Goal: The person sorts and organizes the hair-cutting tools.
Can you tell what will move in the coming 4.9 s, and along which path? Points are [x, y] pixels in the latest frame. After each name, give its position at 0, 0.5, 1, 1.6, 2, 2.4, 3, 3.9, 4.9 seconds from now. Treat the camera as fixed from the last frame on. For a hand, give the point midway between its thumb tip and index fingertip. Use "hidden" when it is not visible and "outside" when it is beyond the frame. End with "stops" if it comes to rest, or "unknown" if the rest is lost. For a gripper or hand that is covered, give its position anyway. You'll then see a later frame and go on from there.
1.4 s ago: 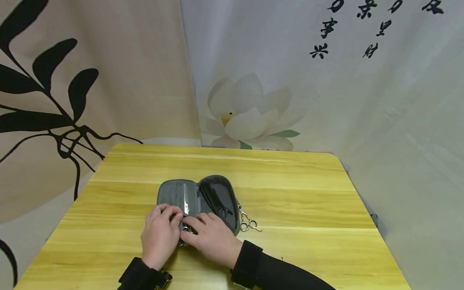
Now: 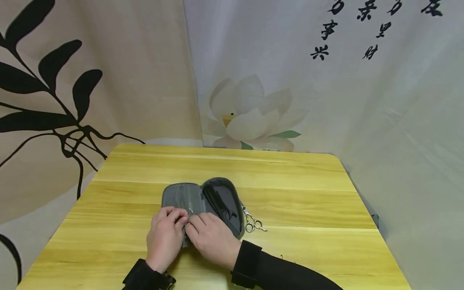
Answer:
silver hair scissors: [190, 217] [191, 222] [193, 221] [186, 228] stops
silver thinning scissors: [250, 219] [250, 219] [250, 219] [250, 219] [250, 219] [249, 215] [249, 212] [257, 212] [216, 206]
left hand: [184, 218] [185, 220] [186, 226] [162, 207] [160, 207] [161, 208] [164, 208] [170, 206] [212, 192]
right hand: [188, 227] [193, 222] [214, 218] [268, 220] [263, 221] [256, 221] [249, 219] [254, 226] [216, 222]

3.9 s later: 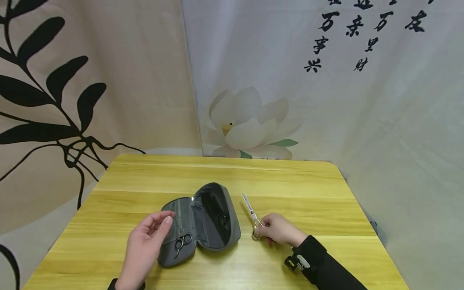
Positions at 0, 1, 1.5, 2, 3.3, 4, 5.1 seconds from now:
grey zippered case: [199, 223] [199, 223] [199, 223] [199, 223] [202, 222] [248, 208] [252, 208]
silver thinning scissors: [254, 216] [214, 207] [208, 206] [208, 211] [226, 205] [258, 208] [255, 235]
left hand: [170, 213] [211, 199] [202, 199] [195, 200] [163, 232] [217, 204] [225, 205]
right hand: [253, 233] [215, 229] [216, 216] [212, 222] [229, 222] [262, 229] [260, 255]

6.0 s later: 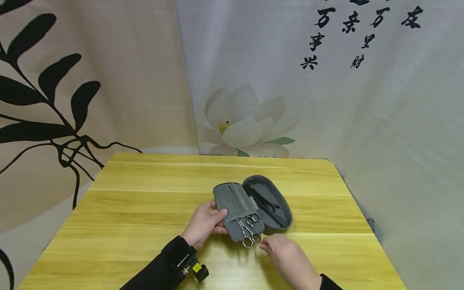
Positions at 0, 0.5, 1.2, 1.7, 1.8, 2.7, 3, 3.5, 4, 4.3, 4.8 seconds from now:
silver thinning scissors: [244, 228] [241, 224] [239, 225] [239, 223] [239, 223] [231, 211] [229, 212] [227, 207] stops
left hand: [223, 207] [224, 206] [227, 214] [230, 220] [231, 221] [224, 209] [221, 210] [220, 208] [217, 196] stops
right hand: [256, 244] [254, 237] [252, 238] [246, 232] [246, 232] [234, 227] [240, 224] [251, 218] [275, 219] [264, 223] [263, 224]

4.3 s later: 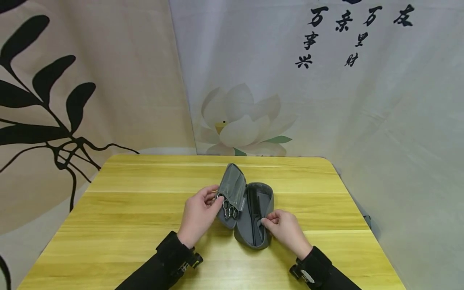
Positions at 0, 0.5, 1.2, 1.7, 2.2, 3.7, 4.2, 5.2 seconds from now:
grey zippered case: [244, 208] [243, 208] [238, 212] [242, 214] [240, 212] [240, 216] stops
left hand: [218, 192] [216, 193] [217, 197] [231, 209] [241, 220] [223, 224] [221, 226] [222, 219]
right hand: [261, 222] [260, 223] [250, 225] [250, 225] [251, 225] [253, 226] [251, 223] [255, 202]

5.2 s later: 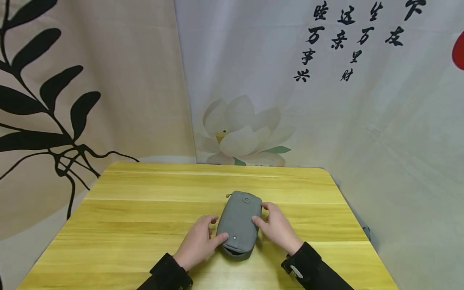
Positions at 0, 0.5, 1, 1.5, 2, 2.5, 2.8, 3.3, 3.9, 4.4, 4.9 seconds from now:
left hand: [221, 227] [225, 219] [229, 217] [229, 218] [228, 216] [229, 218] stops
right hand: [255, 211] [252, 205] [246, 205] [223, 197] [217, 202] [217, 195] [218, 195] [219, 194] [221, 192] stops

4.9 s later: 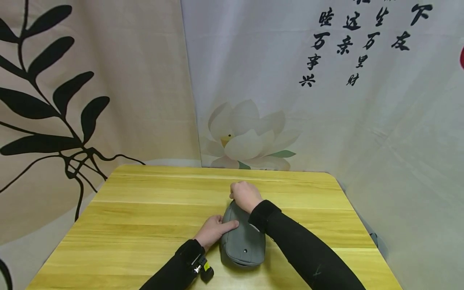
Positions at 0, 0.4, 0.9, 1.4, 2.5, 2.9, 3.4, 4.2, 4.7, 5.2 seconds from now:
left hand: [233, 224] [232, 224] [232, 224] [232, 224] [234, 203] [231, 203] stops
right hand: [229, 196] [230, 197] [234, 196] [238, 196] [234, 198] [233, 200] [234, 201] [243, 200] [250, 203] [250, 206]

